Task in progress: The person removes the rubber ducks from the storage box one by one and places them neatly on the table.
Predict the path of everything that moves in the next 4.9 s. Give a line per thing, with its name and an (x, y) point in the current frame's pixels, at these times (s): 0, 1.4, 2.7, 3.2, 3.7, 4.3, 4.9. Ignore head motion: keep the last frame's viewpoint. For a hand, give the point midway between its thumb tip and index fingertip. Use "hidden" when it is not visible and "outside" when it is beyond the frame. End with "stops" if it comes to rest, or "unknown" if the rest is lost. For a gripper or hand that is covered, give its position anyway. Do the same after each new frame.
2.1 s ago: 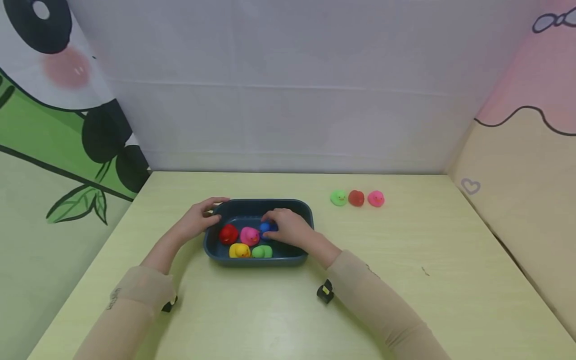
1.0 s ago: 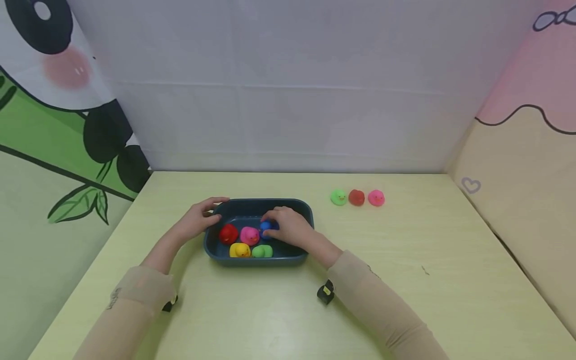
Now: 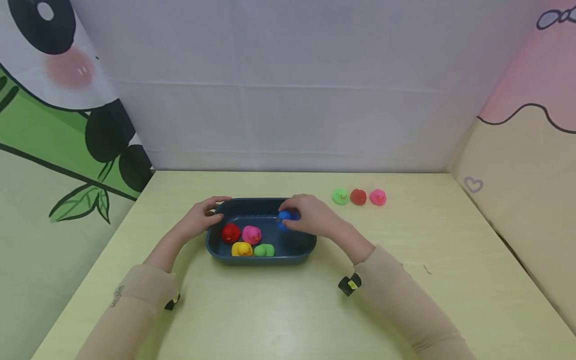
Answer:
blue rubber duck: (287, 220) (354, 198) (397, 191) (402, 193) (402, 197) stops
right hand: (275, 217) (343, 196) (390, 191) (396, 194) (393, 199) stops

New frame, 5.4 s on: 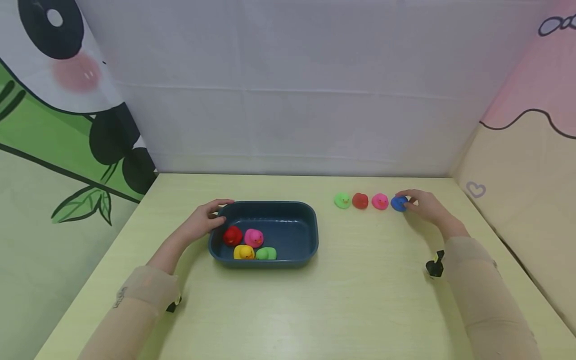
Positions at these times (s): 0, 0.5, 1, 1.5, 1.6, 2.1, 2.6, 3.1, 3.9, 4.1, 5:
right hand: (392, 200) (389, 192) (380, 187) (366, 184) (363, 184) (344, 189) (318, 201) (292, 213) (265, 238) (261, 242) (251, 255)

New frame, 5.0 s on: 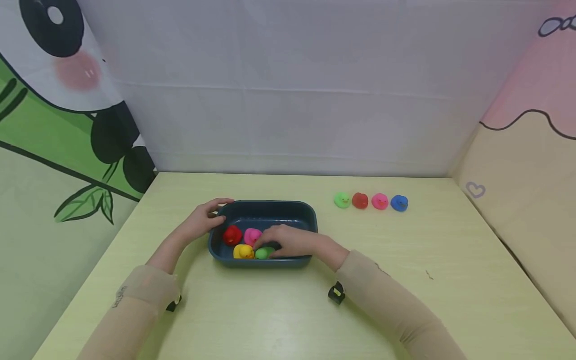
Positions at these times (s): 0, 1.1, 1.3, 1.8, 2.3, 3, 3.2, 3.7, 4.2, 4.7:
green rubber duck: (265, 253) (272, 250) (276, 246) (291, 231) (308, 222) (337, 205) (343, 203) (350, 203) (352, 208) (349, 220)
right hand: (254, 254) (263, 247) (268, 243) (282, 229) (300, 221) (329, 204) (337, 201) (344, 202) (345, 209) (342, 219)

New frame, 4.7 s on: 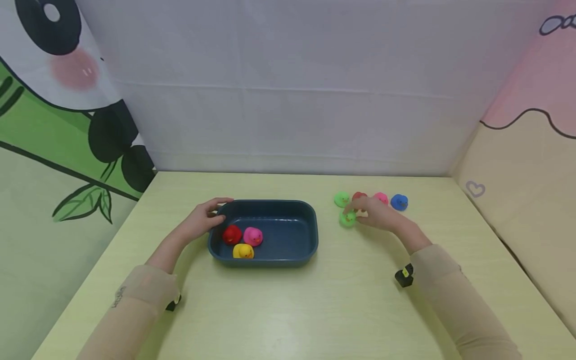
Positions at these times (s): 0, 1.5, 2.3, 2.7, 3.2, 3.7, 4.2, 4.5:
right hand: (341, 218) (334, 219) (337, 221) (336, 218) (322, 215) (295, 218) (274, 225) (261, 229)

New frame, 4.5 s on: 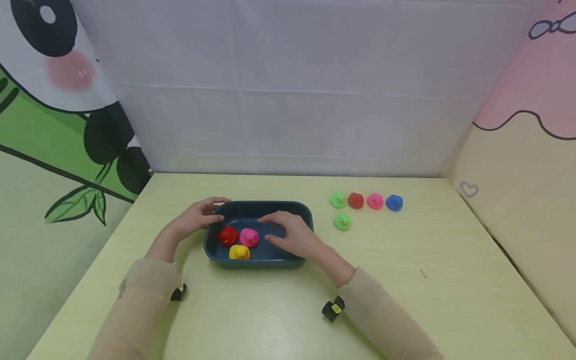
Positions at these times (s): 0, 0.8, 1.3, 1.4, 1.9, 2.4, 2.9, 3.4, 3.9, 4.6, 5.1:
pink rubber duck: (249, 237) (249, 237) (249, 238) (249, 238) (253, 239) (257, 238) (263, 237) (270, 234) (282, 227) (321, 200) (351, 189)
right hand: (255, 229) (244, 234) (243, 238) (244, 239) (245, 240) (248, 239) (253, 237) (261, 233) (272, 227) (313, 203) (342, 193)

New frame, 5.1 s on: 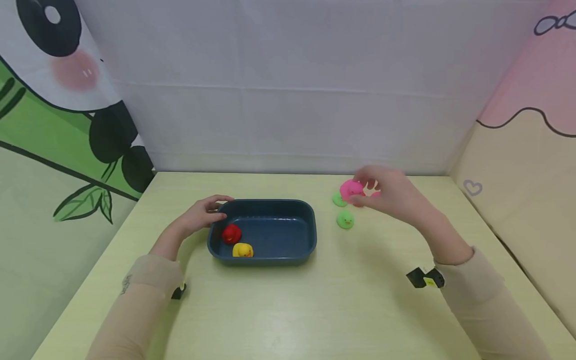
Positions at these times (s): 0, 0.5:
pink rubber duck: (352, 191) (368, 195)
right hand: (343, 195) (361, 197)

